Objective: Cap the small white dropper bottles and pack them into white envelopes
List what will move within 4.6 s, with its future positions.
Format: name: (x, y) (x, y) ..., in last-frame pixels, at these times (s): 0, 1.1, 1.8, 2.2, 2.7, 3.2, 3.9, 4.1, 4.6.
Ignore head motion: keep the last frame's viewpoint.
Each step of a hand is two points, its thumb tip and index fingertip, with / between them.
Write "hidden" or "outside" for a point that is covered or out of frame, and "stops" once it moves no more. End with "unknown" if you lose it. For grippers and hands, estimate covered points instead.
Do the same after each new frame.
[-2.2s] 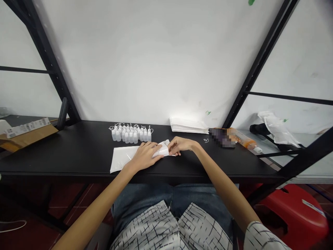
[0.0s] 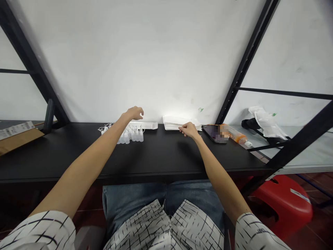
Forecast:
white envelope: hidden (180, 120) (181, 118) (167, 133) (159, 145) (152, 149) (147, 150) (148, 149) (145, 150)
small white dropper bottle: hidden hidden hidden hidden hidden (140, 134) (143, 134) (157, 130) (167, 137)
left hand: (144, 119)/(143, 116) (149, 117)/(148, 113) (155, 131)/(157, 130) (149, 122)/(151, 132) (145, 119)/(146, 133) (151, 148)/(148, 152) (154, 153)/(146, 151) (162, 154)/(158, 146) (163, 153)/(161, 142)
right hand: (179, 128)/(180, 132) (185, 123)/(183, 122) (187, 122)/(184, 123) (176, 134)/(170, 134) (168, 145)/(162, 147) (160, 142)/(157, 141) (146, 128)/(145, 130) (162, 124)/(163, 126) (172, 135)/(173, 133)

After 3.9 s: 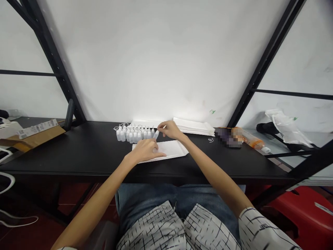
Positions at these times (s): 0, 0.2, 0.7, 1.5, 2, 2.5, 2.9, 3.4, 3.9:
white envelope: (160, 151) (161, 150) (157, 151) (156, 151) (147, 152) stops
small white dropper bottle: (156, 135) (171, 132) (179, 139) hidden hidden hidden hidden hidden hidden
small white dropper bottle: hidden hidden hidden hidden (153, 134) (152, 135) (174, 137) (172, 141) (176, 143)
small white dropper bottle: hidden hidden hidden hidden (149, 136) (149, 136) (170, 135) (169, 138) (167, 140)
left hand: (167, 155)/(159, 152) (175, 156)/(170, 147) (175, 155)/(173, 143) (172, 151)/(168, 147) (164, 153)/(162, 148) stops
right hand: (159, 129)/(158, 131) (175, 126)/(175, 128) (184, 137)/(185, 135) (178, 148)/(178, 146) (159, 127)/(159, 127) (151, 128)/(151, 130) (177, 130)/(179, 131) (177, 138)/(178, 137) (181, 138)/(179, 136)

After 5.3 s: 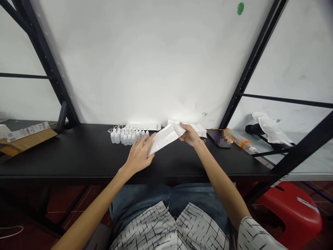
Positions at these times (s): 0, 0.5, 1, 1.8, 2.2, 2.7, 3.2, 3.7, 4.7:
white envelope: (160, 142) (147, 122) (145, 110) (143, 124) stops
white envelope: hidden hidden hidden (184, 125) (184, 125) (184, 126) (184, 128) (179, 121) (144, 155)
left hand: (152, 151)/(156, 134) (148, 129)/(146, 121) (143, 110)/(144, 108) (160, 123)/(160, 118) (152, 133)/(151, 133) (148, 145)/(149, 148) (147, 146)/(146, 150) (141, 139)/(140, 145) (162, 166)/(161, 150)
right hand: (180, 122)/(177, 132) (180, 119)/(176, 132) (178, 121)/(175, 132) (189, 129)/(186, 123) (188, 133)/(185, 129) (187, 131)/(186, 132) (188, 132)/(186, 132) (189, 126)/(184, 125) (161, 141)/(161, 139)

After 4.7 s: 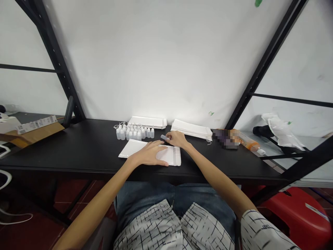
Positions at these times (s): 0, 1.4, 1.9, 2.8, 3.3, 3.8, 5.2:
white envelope: (150, 152) (141, 152) (141, 152) (142, 152) (141, 152) stops
small white dropper bottle: (152, 133) (152, 133) (152, 133) (152, 133) (157, 130) (171, 137) hidden
left hand: (167, 164)/(166, 148) (164, 152)/(162, 142) (164, 152)/(162, 141) (164, 152)/(161, 143) stops
right hand: (166, 139)/(166, 137) (170, 150)/(168, 148) (168, 148)/(166, 145) (156, 125)/(154, 123) (162, 124)/(161, 126) (176, 133)/(176, 134) (167, 148)/(164, 144)

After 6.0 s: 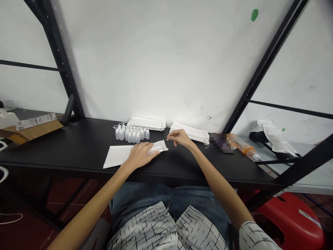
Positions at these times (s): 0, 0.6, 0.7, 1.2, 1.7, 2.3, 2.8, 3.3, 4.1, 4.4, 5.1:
white envelope: (135, 153) (133, 153) (133, 153) (132, 154) (131, 153) (132, 153) (133, 153) (134, 153) (137, 154) (142, 155) (157, 148)
small white dropper bottle: (147, 135) (146, 134) (147, 134) (163, 137) (160, 146) hidden hidden hidden hidden hidden hidden
left hand: (159, 151)/(154, 146) (157, 155)/(153, 147) (157, 155)/(153, 146) (157, 153)/(152, 146) (156, 152)/(152, 147) (156, 150)/(154, 144) (156, 149)/(155, 143) (155, 148)/(155, 143) (160, 158)/(158, 146) (163, 153)/(162, 144) (170, 155)/(168, 138)
right hand: (166, 138)/(167, 139) (146, 128)/(146, 129) (147, 128)/(147, 129) (169, 134)/(170, 135) (164, 145)/(163, 144) (160, 148)/(155, 139) (161, 148)/(154, 139) (160, 147)/(155, 141) (167, 141)/(166, 140) (175, 133)/(175, 134) (177, 133)/(175, 132)

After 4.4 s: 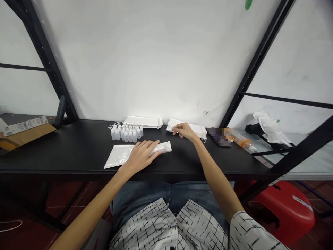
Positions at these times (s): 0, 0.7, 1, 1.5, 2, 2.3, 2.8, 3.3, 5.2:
white envelope: (137, 153) (154, 146) (163, 138) (145, 101) (141, 113) (144, 117) stops
white envelope: (189, 127) (189, 127) (189, 127) (189, 127) (189, 127) (189, 127) (189, 127) (189, 127) (155, 148)
left hand: (160, 151)/(159, 141) (168, 153)/(165, 135) (157, 143)/(160, 133) (144, 106)/(145, 105) (139, 112)/(138, 110) (143, 122)/(140, 116) (143, 115)/(141, 113) (130, 115)/(131, 117) (149, 131)/(145, 139)
right hand: (171, 130)/(172, 131) (174, 129)/(172, 129) (182, 118)/(179, 120) (180, 118)/(179, 124) (178, 120)/(178, 125) (178, 120)/(178, 125) (185, 126)/(182, 123) (186, 131)/(185, 128) (157, 149)/(157, 149)

